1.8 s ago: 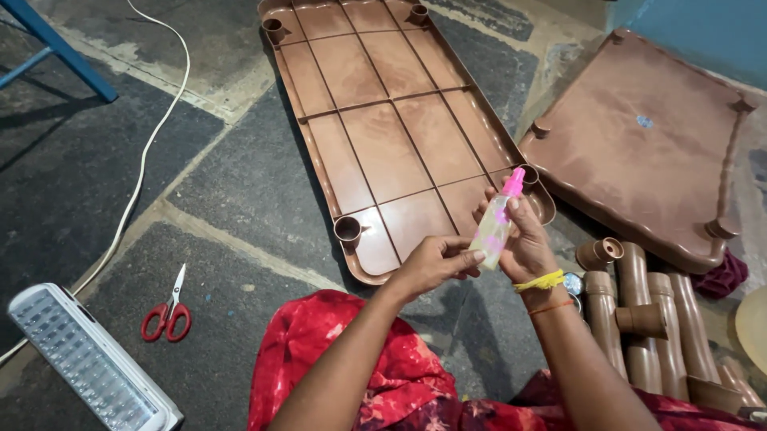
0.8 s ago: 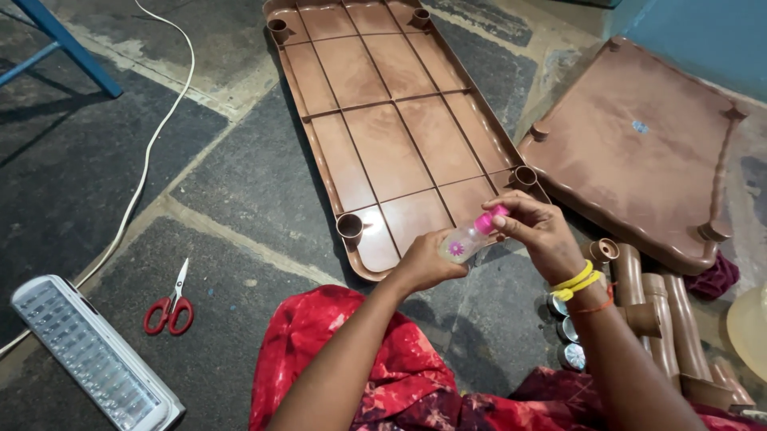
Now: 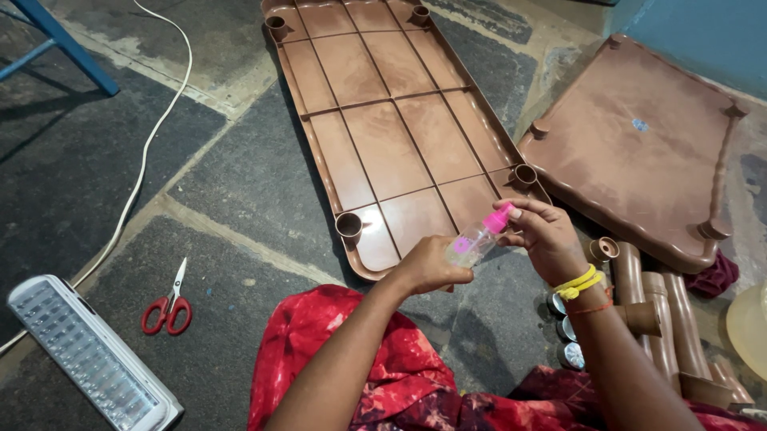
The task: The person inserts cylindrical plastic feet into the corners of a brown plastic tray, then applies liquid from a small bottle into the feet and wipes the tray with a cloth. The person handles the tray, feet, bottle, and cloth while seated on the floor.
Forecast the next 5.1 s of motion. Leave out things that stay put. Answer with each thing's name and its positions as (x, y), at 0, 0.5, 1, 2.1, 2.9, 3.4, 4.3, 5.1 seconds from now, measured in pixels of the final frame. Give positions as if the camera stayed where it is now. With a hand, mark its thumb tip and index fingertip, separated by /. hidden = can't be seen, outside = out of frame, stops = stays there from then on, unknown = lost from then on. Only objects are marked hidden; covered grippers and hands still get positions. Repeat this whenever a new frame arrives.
small clear bottle of yellowish liquid: (469, 247) (460, 238) (466, 229) (416, 207) (569, 272) outside (625, 285) (480, 260)
pink spray cap with dip tube: (499, 218) (487, 205) (498, 191) (418, 151) (613, 225) outside (683, 215) (487, 208)
left hand: (468, 276)/(465, 267) (465, 267)/(464, 261) (468, 256)/(471, 247) (399, 191)/(429, 207) (510, 265)/(516, 278) (466, 344)/(446, 324) (460, 312)/(456, 302) (481, 287)/(475, 283)
right hand: (517, 212)/(500, 205) (507, 204)/(487, 194) (475, 228)/(487, 188) (390, 333)/(391, 285) (602, 258)/(578, 232) outside (675, 271)/(671, 184) (469, 230)/(490, 189)

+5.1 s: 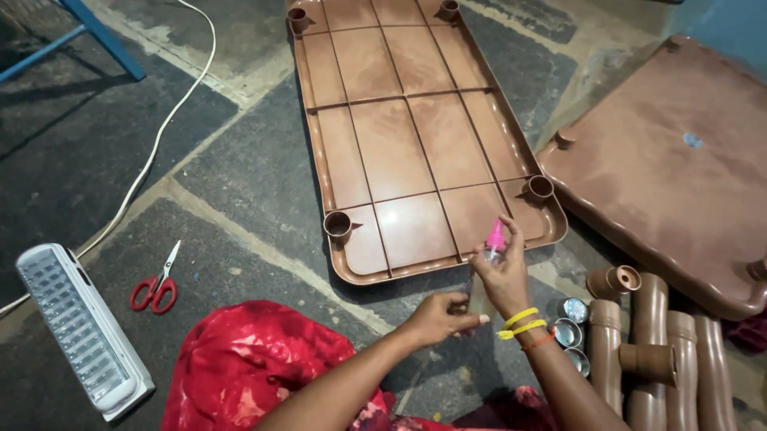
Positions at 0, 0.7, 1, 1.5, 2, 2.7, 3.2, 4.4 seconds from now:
small clear bottle of yellowish liquid: (484, 291) (425, 262) hidden hidden hidden hidden (394, 282) (435, 296)
pink spray cap with dip tube: (496, 236) (422, 227) (399, 232) (372, 244) (375, 257) (349, 239) (393, 229) (424, 258)
left hand: (481, 320)/(478, 314) (323, 225)/(321, 214) (331, 213)/(324, 206) (333, 210)/(337, 204) (332, 212)/(342, 207) (326, 206)/(338, 208) (379, 209)/(378, 205) (452, 272)/(427, 264)
right hand: (474, 257)/(502, 216) (428, 254)/(419, 209) (402, 260)/(392, 221) (379, 274)/(366, 224) (382, 273)/(366, 239) (358, 264)/(341, 226) (381, 266)/(408, 199) (418, 308)/(421, 291)

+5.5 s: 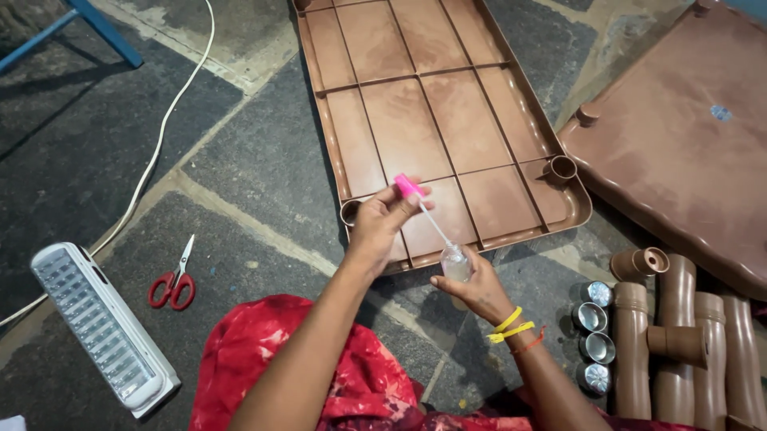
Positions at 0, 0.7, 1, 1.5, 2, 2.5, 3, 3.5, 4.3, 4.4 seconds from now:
small clear bottle of yellowish liquid: (458, 272) (520, 279) (527, 288) (508, 296) stops
pink spray cap with dip tube: (409, 188) (450, 207) (469, 224) (498, 247) (524, 223) (454, 231) (450, 232) (440, 232) (577, 206) (592, 219)
left hand: (414, 197)/(418, 182) (449, 222)/(457, 192) (467, 237)/(468, 194) (495, 258)/(469, 192) (478, 249)/(470, 223) (406, 185)/(450, 181) (385, 182)/(440, 174) (382, 183)/(437, 175) (447, 201)/(469, 202) (472, 223)/(478, 221)
right hand: (433, 282)/(444, 260) (501, 283)/(513, 264) (518, 295)/(530, 270) (514, 232)/(478, 231) (548, 199)/(517, 220) (457, 214)/(454, 231) (433, 221)/(434, 216) (420, 221)/(425, 217) (578, 206)/(563, 201) (596, 220)/(580, 212)

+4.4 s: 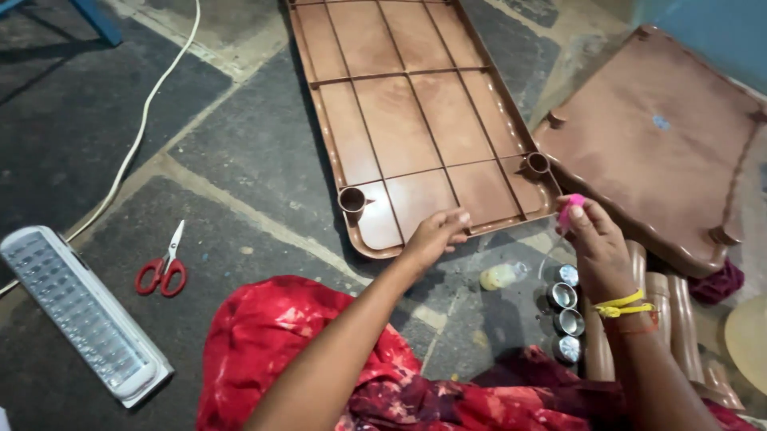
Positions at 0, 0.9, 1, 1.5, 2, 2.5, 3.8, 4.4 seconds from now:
small clear bottle of yellowish liquid: (502, 275) (515, 278) (517, 276) (500, 260) (492, 258) (490, 260) (478, 276) (494, 275)
pink spray cap with dip tube: (572, 210) (564, 235) (549, 241) (519, 247) (512, 248) (514, 247) (555, 221) (522, 243)
left hand: (462, 216)/(465, 216) (506, 293)/(500, 263) (507, 292)/(500, 262) (496, 278)/(488, 246) (498, 275)/(486, 242) (502, 277)/(488, 244) (480, 290)/(472, 246) (516, 241)/(530, 233)
right hand: (575, 210)/(561, 203) (558, 243)/(553, 228) (546, 249)/(545, 233) (517, 254)/(516, 243) (504, 259)/(511, 238) (506, 262)/(524, 213) (565, 233)/(549, 217) (539, 246)/(517, 252)

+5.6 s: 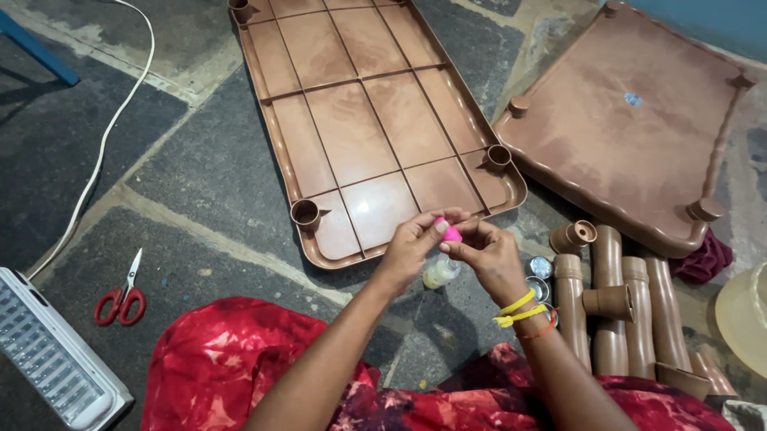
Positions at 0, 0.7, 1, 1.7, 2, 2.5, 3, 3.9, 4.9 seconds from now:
small clear bottle of yellowish liquid: (440, 273) (440, 273) (440, 273) (440, 273) (440, 273) (440, 273) (441, 265) (435, 257) (437, 252)
pink spray cap with dip tube: (448, 231) (439, 237) (449, 232) (450, 238) (448, 233) (507, 210) (503, 214) (465, 243) (465, 231)
left hand: (445, 223)/(457, 214) (446, 224)/(437, 220) (441, 225)/(456, 219) (447, 225)/(433, 224) (449, 227)/(444, 223) (451, 274)/(445, 232) (453, 284)/(449, 251) (453, 270)/(443, 235) (458, 257)/(445, 224)
right hand: (445, 242)/(447, 230) (438, 246)/(445, 233) (443, 244)/(452, 228) (443, 243)/(456, 232) (442, 244)/(452, 232) (503, 223)/(500, 212) (496, 226)/(497, 211) (460, 254)/(458, 234) (447, 241)/(472, 196)

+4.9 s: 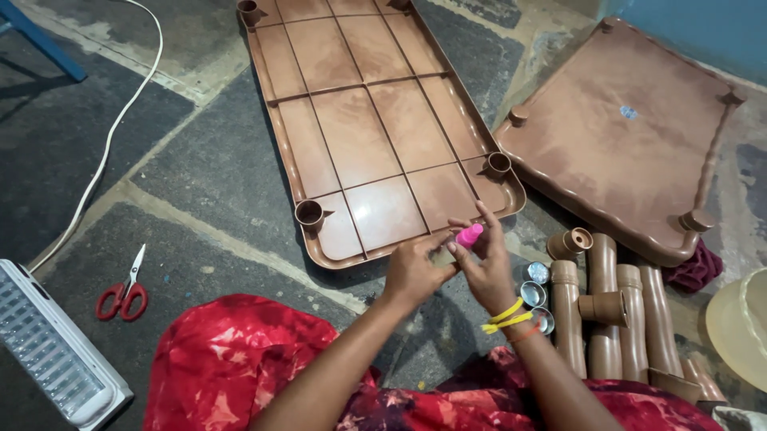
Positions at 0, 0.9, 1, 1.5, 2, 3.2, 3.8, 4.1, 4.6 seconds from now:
small clear bottle of yellowish liquid: (446, 254) (448, 243) (449, 245) (469, 231) (458, 235) (445, 226) (426, 264) hidden hidden
pink spray cap with dip tube: (469, 236) (488, 207) (492, 205) (517, 190) (512, 186) (504, 181) (438, 201) (377, 216) (360, 214)
left hand: (461, 262)/(448, 230) (464, 253)/(453, 218) (469, 255)/(456, 218) (480, 264)/(473, 217) (475, 253)/(449, 208) (461, 244)/(444, 206) (408, 240)/(400, 214) (308, 197)/(300, 190) (305, 198)/(306, 198)
right hand: (452, 245)/(476, 203) (467, 216)/(503, 175) (472, 214)/(507, 173) (502, 197)/(535, 161) (502, 192)/(516, 163) (494, 193)/(516, 145) (423, 210)/(436, 173) (385, 231)/(369, 203) (369, 229)/(356, 211)

